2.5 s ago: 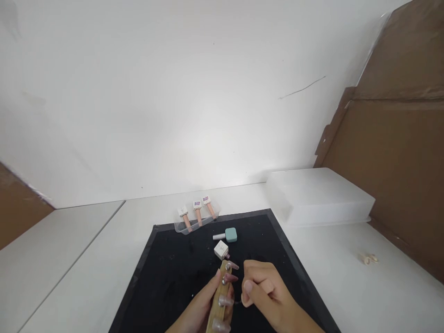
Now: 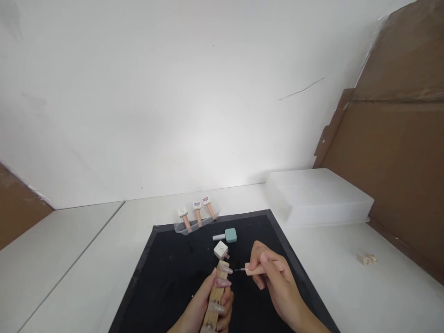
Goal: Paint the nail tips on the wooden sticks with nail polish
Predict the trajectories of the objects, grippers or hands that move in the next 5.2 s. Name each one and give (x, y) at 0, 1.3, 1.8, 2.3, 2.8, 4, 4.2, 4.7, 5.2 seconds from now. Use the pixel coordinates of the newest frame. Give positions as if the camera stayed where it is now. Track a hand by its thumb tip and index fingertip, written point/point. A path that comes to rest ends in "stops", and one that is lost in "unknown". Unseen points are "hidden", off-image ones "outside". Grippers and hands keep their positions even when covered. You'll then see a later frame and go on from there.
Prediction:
wooden stick with nail tips: (215, 300) (218, 309) (219, 309) (218, 308) (216, 308) (217, 306) stops
pink nail polish brush cap: (259, 268) (253, 274) (251, 278) (253, 279) (258, 271) (256, 274) (251, 273) stops
left hand: (221, 267)/(223, 302) (222, 269)/(223, 311) (222, 269)/(223, 312) (222, 269)/(224, 313) (221, 268)/(221, 311) (222, 266)/(222, 309) stops
right hand: (259, 251)/(250, 279) (258, 256)/(241, 271) (254, 264)/(241, 282) (253, 258)/(247, 282) (262, 249)/(248, 272) (248, 258)/(252, 288) (244, 265)/(242, 285) (242, 263)/(248, 291) (244, 266)/(242, 285)

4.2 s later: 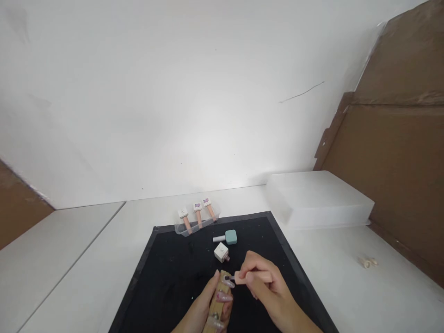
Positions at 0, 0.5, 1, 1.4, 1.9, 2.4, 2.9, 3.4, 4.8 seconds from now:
right hand: (243, 269)/(241, 288) (241, 266)/(247, 295) (243, 270)/(241, 289) (240, 272)/(238, 293) (246, 263)/(249, 297) (246, 277)/(235, 289) (247, 262)/(247, 291) (243, 266)/(241, 289) (251, 258)/(246, 281)

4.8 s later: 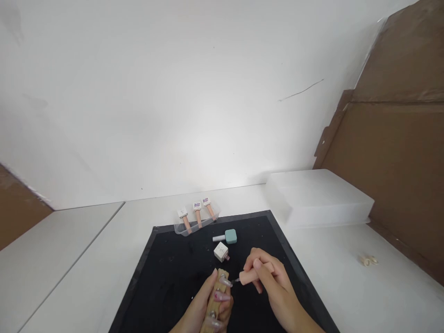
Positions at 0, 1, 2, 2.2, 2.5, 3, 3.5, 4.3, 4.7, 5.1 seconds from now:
wooden stick with nail tips: (216, 308) (215, 308) (217, 308) (217, 307) (217, 305) (216, 301) (216, 301) (213, 298) stops
pink nail polish brush cap: (253, 274) (253, 273) (254, 271) (252, 269) (245, 268) (244, 270) (243, 272) (248, 271) (243, 275) (247, 275)
left hand: (219, 266)/(219, 308) (219, 265)/(221, 310) (218, 264)/(221, 304) (218, 264)/(223, 305) (219, 264)/(225, 305) (217, 259)/(223, 299) stops
right hand: (252, 256)/(247, 279) (254, 259)/(246, 277) (252, 254)/(251, 276) (249, 256)/(248, 277) (244, 261)/(234, 268) (236, 267)/(235, 273) (235, 267)/(234, 276) (242, 266)/(241, 276) (238, 271)/(236, 280) (242, 270)/(240, 280)

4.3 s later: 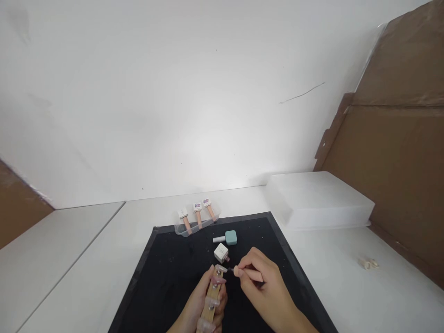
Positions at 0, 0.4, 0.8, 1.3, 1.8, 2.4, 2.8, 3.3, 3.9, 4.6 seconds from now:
wooden stick with nail tips: (212, 300) (213, 302) (211, 300) (214, 307) (213, 306) (215, 308) (214, 308) (211, 304) (213, 300) (214, 301)
pink nail polish brush cap: (246, 274) (241, 277) (245, 277) (245, 277) (247, 278) (247, 280) (249, 280) (251, 277) (252, 273) (245, 260)
left hand: (209, 266)/(221, 297) (212, 265)/(223, 300) (211, 267)/(221, 299) (219, 266)/(222, 307) (220, 266)/(220, 308) (220, 266)/(220, 309) (219, 266)/(220, 306) (215, 264)/(217, 305) (212, 261)/(221, 287) (219, 267)/(223, 289)
right hand: (240, 268)/(239, 278) (236, 274)/(234, 282) (240, 272)/(238, 282) (240, 271)/(237, 282) (243, 270)/(244, 286) (244, 269)/(247, 289) (245, 270)/(249, 289) (247, 266)/(251, 284) (245, 263)/(251, 282) (241, 256)/(238, 263)

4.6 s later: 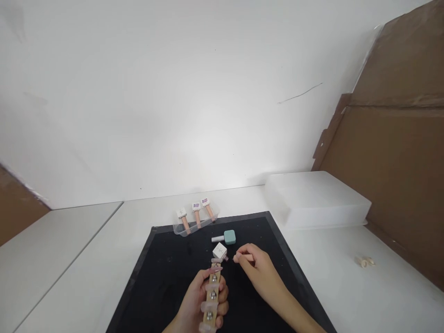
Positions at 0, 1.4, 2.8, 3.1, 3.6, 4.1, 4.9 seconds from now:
pink nail polish brush cap: (243, 258) (247, 254) (237, 286) (239, 287) (242, 285) (241, 281) (241, 288)
left hand: (217, 265)/(221, 287) (211, 264)/(221, 284) (215, 258)/(228, 270) (215, 260)/(226, 279) (214, 260)/(226, 280) (215, 258)/(228, 280) (214, 261)/(227, 276)
right hand: (239, 254)/(236, 261) (242, 243)/(240, 256) (231, 277)/(228, 292) (232, 278)/(231, 294) (236, 277)/(240, 289) (235, 272)/(238, 284) (235, 281)/(239, 291)

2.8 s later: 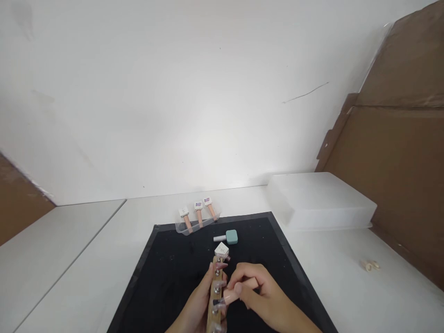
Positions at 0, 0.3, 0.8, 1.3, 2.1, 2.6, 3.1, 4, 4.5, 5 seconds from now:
pink nail polish brush cap: (238, 290) (240, 291) (243, 289) (242, 285) (242, 292) (247, 285) (237, 292) (244, 283) (236, 295) (243, 293)
left hand: (216, 260)/(229, 272) (216, 262)/(227, 281) (215, 261)/(226, 283) (216, 259)/(228, 282) (215, 263)/(228, 278) (215, 261)/(225, 285) (217, 260)/(229, 280) (216, 261)/(230, 276) (216, 262)/(228, 269) (216, 263)/(226, 284)
right hand: (232, 281)/(228, 296) (232, 282)/(231, 298) (236, 280)/(240, 293) (236, 275)/(239, 288) (236, 284)/(239, 295) (242, 275)/(245, 286) (232, 283)/(236, 297) (238, 261)/(243, 283) (233, 285)/(238, 302) (239, 282)/(247, 298)

